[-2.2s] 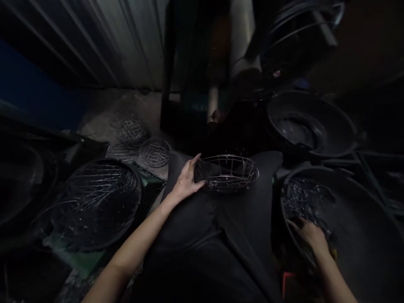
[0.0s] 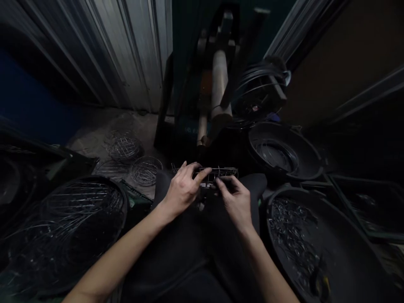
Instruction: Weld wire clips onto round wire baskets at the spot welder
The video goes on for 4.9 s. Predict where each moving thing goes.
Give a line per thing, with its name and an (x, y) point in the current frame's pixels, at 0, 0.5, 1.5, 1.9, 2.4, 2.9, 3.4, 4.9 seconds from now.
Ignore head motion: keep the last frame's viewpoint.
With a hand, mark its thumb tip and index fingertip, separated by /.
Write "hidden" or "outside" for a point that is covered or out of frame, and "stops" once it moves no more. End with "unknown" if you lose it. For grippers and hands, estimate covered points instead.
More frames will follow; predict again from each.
round wire basket: (211, 178) (208, 162) (203, 157) (204, 155) (208, 169) (209, 197) (216, 195) (206, 161)
small wire clip: (218, 174) (209, 161) (207, 155) (206, 155) hidden hidden hidden hidden
left hand: (194, 183)/(209, 169) (192, 170)/(202, 154) (194, 164)/(199, 148) (192, 160)/(199, 146) (197, 173)/(204, 155) (195, 206)/(192, 179) (198, 201)/(200, 178) (192, 167)/(199, 150)
right hand: (216, 180)/(216, 182) (209, 165)/(208, 167) (206, 160)/(206, 161) (207, 158)/(206, 159) (258, 189)/(261, 183) (276, 251)/(277, 253) (293, 238)/(296, 242) (207, 165)/(206, 164)

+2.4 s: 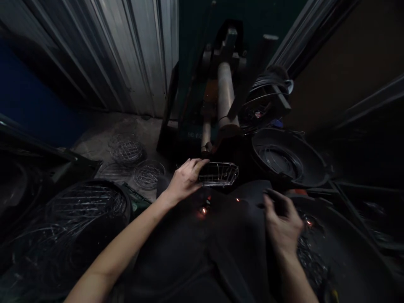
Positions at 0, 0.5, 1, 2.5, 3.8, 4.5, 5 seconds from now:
round wire basket: (213, 174) (214, 202) (221, 200) (212, 165) (218, 199) (211, 213) (220, 215)
left hand: (202, 178)/(209, 160) (200, 211)/(197, 183) (203, 206)/(205, 183) (197, 171)/(205, 154) (216, 199)/(226, 183) (192, 216)/(186, 192) (204, 221)/(204, 217)
right hand: (264, 195)/(266, 190) (281, 259)/(281, 261) (299, 246)/(302, 250) (212, 169)/(211, 169) (290, 237)/(298, 241) (290, 264)/(290, 266) (293, 261)/(289, 266)

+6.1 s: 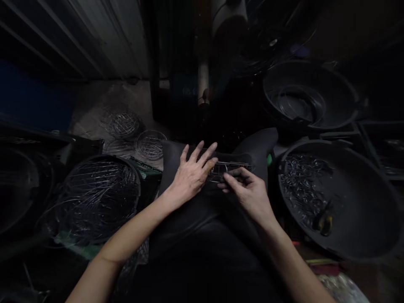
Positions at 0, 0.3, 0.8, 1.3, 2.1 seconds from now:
round wire basket: (221, 172) (223, 166) (210, 128) (209, 118) (211, 113)
small wire clip: (225, 169) (225, 159) (212, 120) (209, 111) hidden
left hand: (202, 175)/(217, 158) (204, 168)/(218, 150) (188, 134)/(204, 112) (187, 125)/(199, 99) (191, 119)/(201, 93)
right hand: (223, 173)/(227, 177) (223, 165)/(225, 168) (212, 128)/(212, 129) (209, 116)/(209, 119) (210, 114)/(207, 114)

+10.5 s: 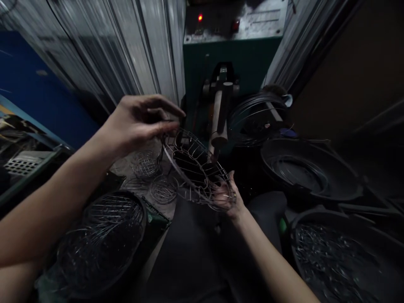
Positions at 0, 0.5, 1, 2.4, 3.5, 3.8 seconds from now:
round wire basket: (198, 168) (206, 164) (194, 173) (196, 180) (227, 249) (215, 267)
left hand: (180, 128)/(181, 115) (177, 134)/(177, 123) (153, 159)/(152, 149) (164, 171)/(151, 156) unknown

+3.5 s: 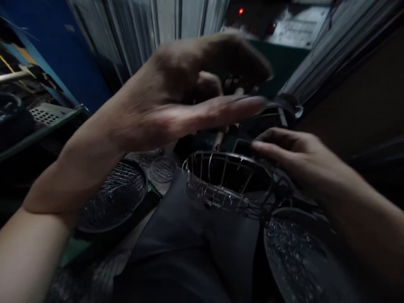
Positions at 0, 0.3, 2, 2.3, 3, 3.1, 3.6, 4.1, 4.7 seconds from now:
round wire basket: (230, 183) (212, 207) (170, 145) (148, 137) hidden hidden hidden hidden hidden
right hand: (250, 145)/(253, 152) (222, 196)/(225, 201) unknown

